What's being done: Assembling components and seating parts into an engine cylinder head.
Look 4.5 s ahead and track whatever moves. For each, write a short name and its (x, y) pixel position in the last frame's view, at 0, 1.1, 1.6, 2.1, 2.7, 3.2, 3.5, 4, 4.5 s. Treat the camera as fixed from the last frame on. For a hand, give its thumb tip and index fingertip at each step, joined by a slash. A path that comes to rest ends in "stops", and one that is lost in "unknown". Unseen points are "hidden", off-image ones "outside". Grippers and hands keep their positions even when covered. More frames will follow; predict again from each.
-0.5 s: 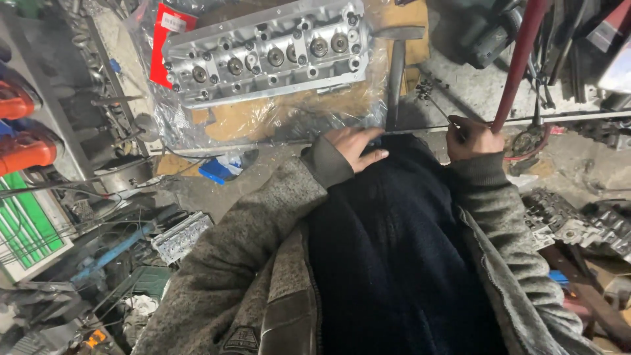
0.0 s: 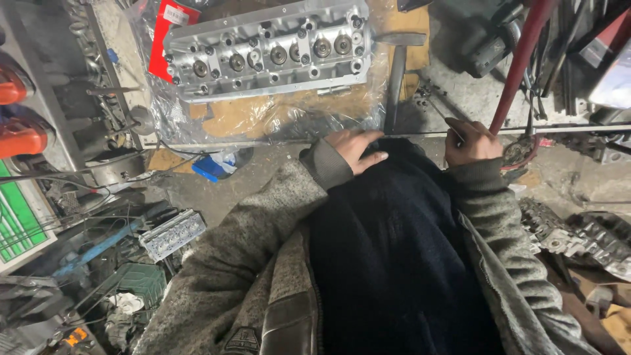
thin metal magnetic pickup rod: (442, 114) (422, 163) (438, 137) (455, 107) stops
bunch of small dark valve keepers: (423, 93) (412, 140) (389, 126) (326, 141) (280, 121) (270, 96) (276, 95) (282, 94) (271, 92)
left hand: (386, 155)/(380, 132) (415, 154)/(426, 131) (376, 142)/(387, 121) (313, 151)/(314, 134) (269, 130)/(272, 116) (256, 103)/(258, 86) (264, 101)/(266, 84) (270, 101)/(270, 85) (266, 95)/(268, 82)
right hand: (452, 130)/(450, 118) (439, 173)/(427, 172) (384, 148)/(395, 130) (317, 150)/(313, 141) (297, 80)/(296, 73) (317, 54)/(315, 55) (303, 71)/(302, 67) (281, 92)/(278, 84) (307, 60)/(302, 55)

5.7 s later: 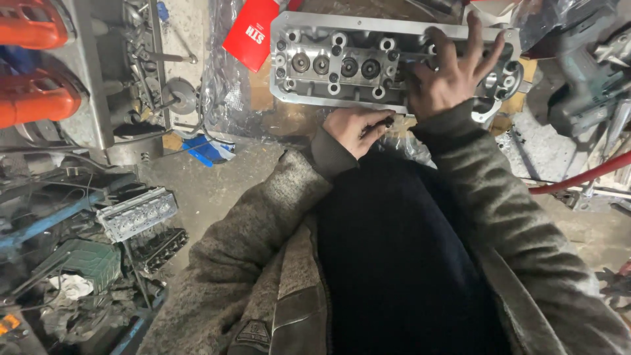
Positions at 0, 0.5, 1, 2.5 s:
bunch of small dark valve keepers: (386, 121) (378, 114) (387, 115) (364, 120)
left hand: (387, 126)/(391, 113) (378, 120)/(384, 105) (385, 121)/(388, 109) (371, 119)/(380, 105)
right hand: (422, 81)/(416, 78) (416, 88)/(408, 78) (393, 125)/(401, 110) (417, 83)/(415, 75)

